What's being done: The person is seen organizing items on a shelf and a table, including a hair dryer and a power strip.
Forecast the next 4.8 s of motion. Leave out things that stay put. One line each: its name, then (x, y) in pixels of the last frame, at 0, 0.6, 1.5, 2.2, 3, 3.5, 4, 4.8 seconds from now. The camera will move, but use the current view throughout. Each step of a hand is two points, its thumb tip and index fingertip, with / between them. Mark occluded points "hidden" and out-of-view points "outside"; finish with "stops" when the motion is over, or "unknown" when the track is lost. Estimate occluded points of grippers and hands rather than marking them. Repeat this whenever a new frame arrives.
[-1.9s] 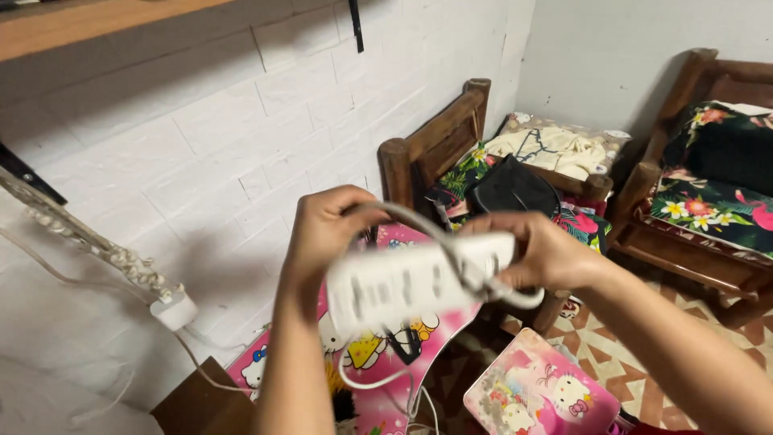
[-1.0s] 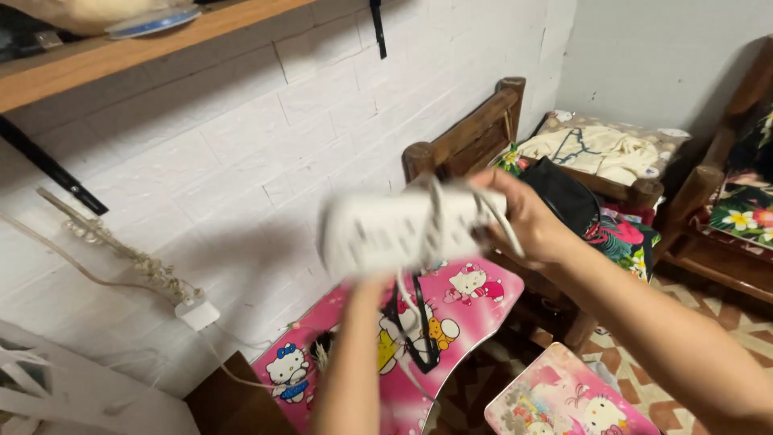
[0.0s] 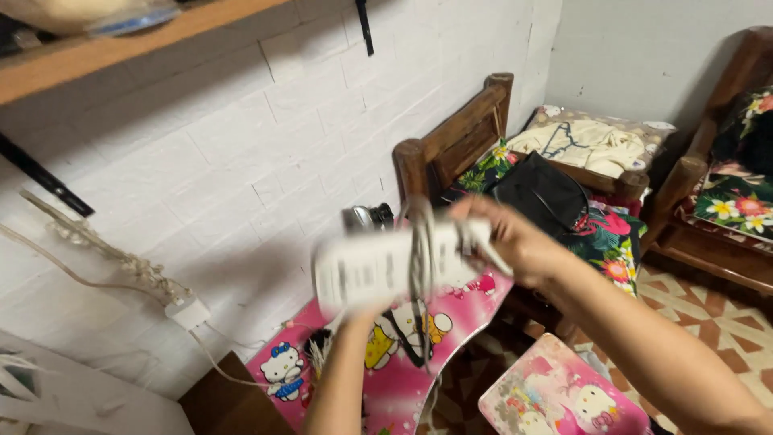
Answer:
white power strip with cord: (401, 262) (431, 261) (458, 204) (438, 149) (407, 231) (397, 235) (376, 339) (306, 343)
left hand: (415, 276)/(408, 288) (414, 261)/(416, 256) (368, 305)/(379, 293) (395, 313)/(401, 307) (390, 261)/(392, 257) (371, 304)/(375, 298) (358, 317)/(352, 317) outside
right hand: (471, 252)/(450, 221) (458, 261)/(446, 248) (492, 201)/(479, 197) (473, 171)/(485, 140) (462, 238)/(456, 192) (437, 231)/(422, 209) (420, 311)/(393, 286) (340, 319)/(315, 302)

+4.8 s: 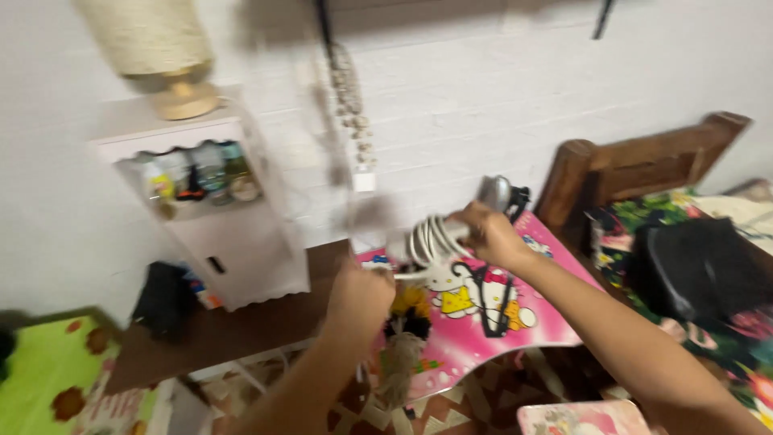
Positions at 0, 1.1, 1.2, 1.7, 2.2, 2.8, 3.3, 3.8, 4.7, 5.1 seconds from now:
white power strip with cord: (429, 242) (60, 330) (25, 335) outside outside outside outside outside outside outside
black hair dryer: hidden outside outside outside outside outside (6, 346) (16, 344) (1, 342) (1, 340)
left hand: (366, 286)/(373, 281) (55, 348)/(79, 334) outside/(30, 331) outside outside outside outside outside outside outside
right hand: (458, 244)/(447, 220) (103, 326)/(83, 306) (72, 336)/(51, 323) outside (18, 348)/outside (3, 352)/(8, 315) (19, 351)/(11, 320) (9, 350)/(36, 313) (1, 341)/(26, 307) outside/(19, 312)

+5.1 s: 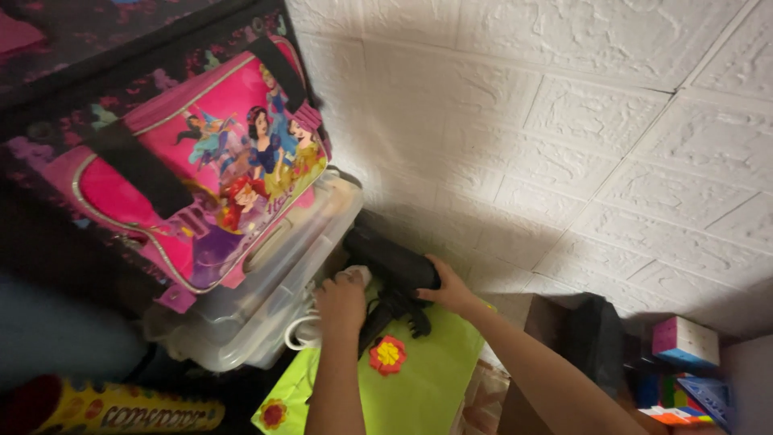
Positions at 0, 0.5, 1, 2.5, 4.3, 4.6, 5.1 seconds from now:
left hand: (354, 291)/(353, 278) (359, 256)/(349, 255) (387, 322)/(358, 291) outside outside outside outside
right hand: (408, 290)/(425, 254) (409, 290)/(425, 254) (416, 289)/(433, 251) outside outside outside outside

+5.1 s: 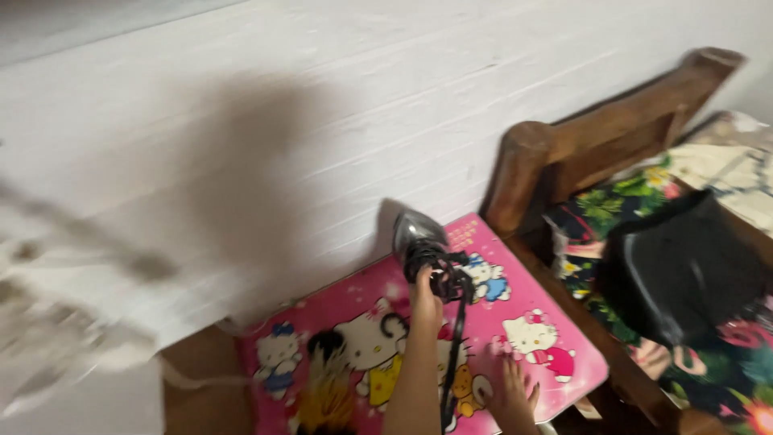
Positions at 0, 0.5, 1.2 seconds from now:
silver and black clothes iron: (426, 251) (304, 423) outside
left hand: (429, 265)/(428, 257) (313, 433)/(321, 387) outside
right hand: (483, 388)/(506, 356) (404, 358)/(402, 340) (215, 363)/(237, 316)

